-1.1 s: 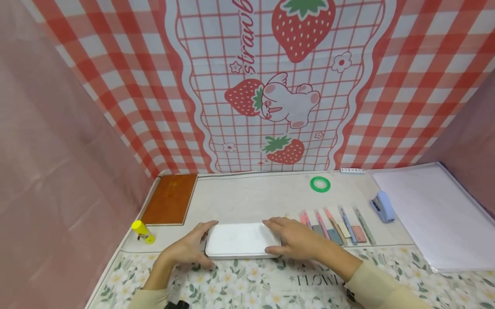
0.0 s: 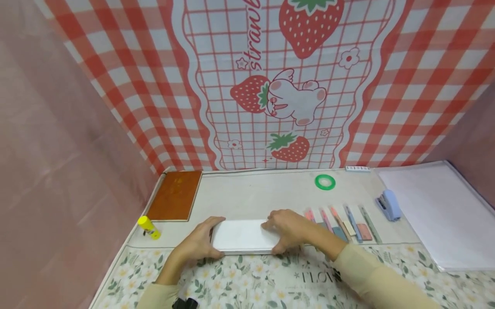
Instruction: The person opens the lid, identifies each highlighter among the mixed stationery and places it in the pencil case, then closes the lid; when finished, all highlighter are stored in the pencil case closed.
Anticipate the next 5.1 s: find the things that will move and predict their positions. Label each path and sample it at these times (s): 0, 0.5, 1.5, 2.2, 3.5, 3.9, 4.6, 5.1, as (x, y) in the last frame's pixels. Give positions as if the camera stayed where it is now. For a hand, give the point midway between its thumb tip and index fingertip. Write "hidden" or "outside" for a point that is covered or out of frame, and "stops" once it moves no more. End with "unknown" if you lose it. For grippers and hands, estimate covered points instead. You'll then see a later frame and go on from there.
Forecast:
white plastic pencil case: (247, 237) (246, 237) (249, 226) stops
yellow highlighter: (299, 228) (299, 228) (299, 228) (299, 228) (296, 200) (251, 214) (235, 227) (239, 226)
left hand: (226, 235) (225, 236) (218, 223) stops
right hand: (266, 239) (268, 244) (267, 193) (281, 190) (288, 197) (246, 212) (231, 226) (234, 222)

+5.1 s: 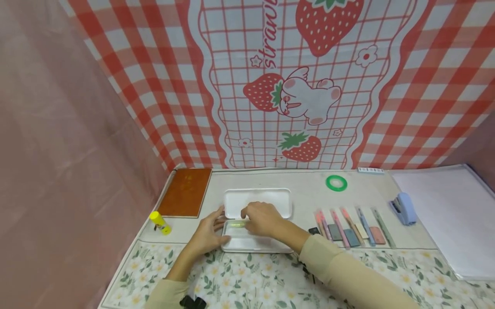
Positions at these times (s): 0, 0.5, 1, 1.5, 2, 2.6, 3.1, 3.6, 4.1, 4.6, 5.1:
orange highlighter: (321, 227) (321, 227) (327, 237) (325, 234) (322, 209) (287, 199) (250, 214) (246, 228) stops
right hand: (244, 221) (298, 205) (320, 220) (317, 220) (320, 208) (281, 198) (245, 213) (237, 228) (237, 226) (276, 212) (322, 206)

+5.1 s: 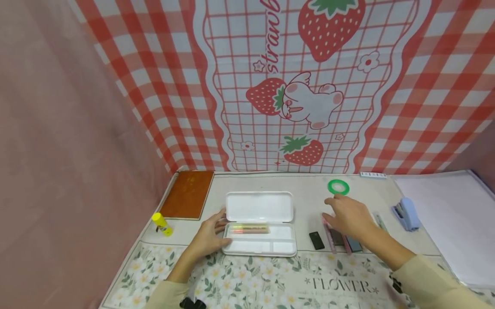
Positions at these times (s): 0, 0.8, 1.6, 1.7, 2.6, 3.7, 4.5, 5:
purple highlighter: (329, 236) (327, 232) (298, 212) (285, 214) (249, 232) stops
right hand: (324, 210) (322, 219) (287, 207) (275, 210) (235, 230) (274, 207) (333, 212) (337, 222)

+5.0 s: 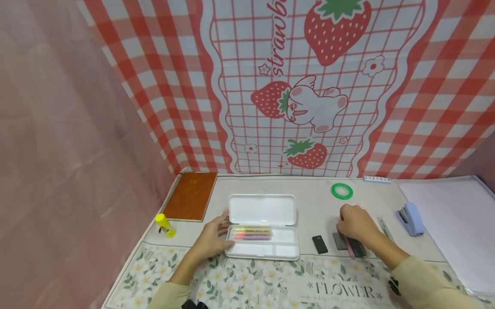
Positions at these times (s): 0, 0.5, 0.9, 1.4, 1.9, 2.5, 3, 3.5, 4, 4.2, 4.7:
pink highlighter: (347, 240) (347, 234) (349, 215) (285, 214) (269, 228) (272, 230) stops
coral highlighter: (358, 234) (358, 234) (358, 234) (358, 234) (358, 234) (358, 234) (358, 234) (358, 234) (358, 233) (358, 233) (356, 217)
right hand: (341, 225) (337, 220) (332, 203) (275, 210) (256, 225) (262, 227) (299, 210) (350, 208) (349, 224) (348, 224) (344, 208)

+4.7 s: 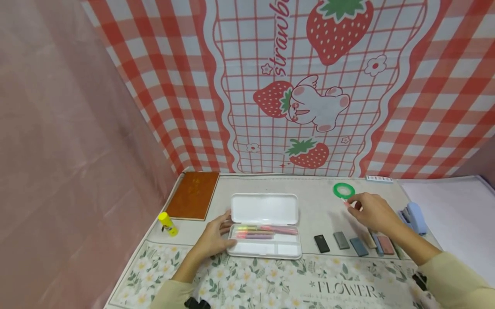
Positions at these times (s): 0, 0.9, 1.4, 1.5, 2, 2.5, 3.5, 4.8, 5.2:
coral highlighter: (357, 215) (274, 221) (273, 229) stops
blue highlighter: (377, 245) (377, 245) (377, 245) (377, 245) (377, 245) (374, 237) (372, 231) (299, 214) (279, 216)
right hand: (346, 207) (266, 220) (264, 231) (266, 232) (266, 228) (315, 208) (368, 225) (290, 211) (269, 214)

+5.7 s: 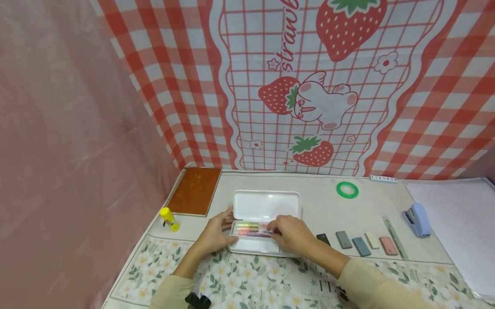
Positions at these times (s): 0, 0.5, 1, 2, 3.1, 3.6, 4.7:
green highlighter: (396, 238) (396, 238) (395, 236) (394, 234) (290, 211) (260, 227) (258, 230)
right hand: (269, 232) (275, 231) (351, 212) (390, 230) (285, 211) (253, 228) (257, 220)

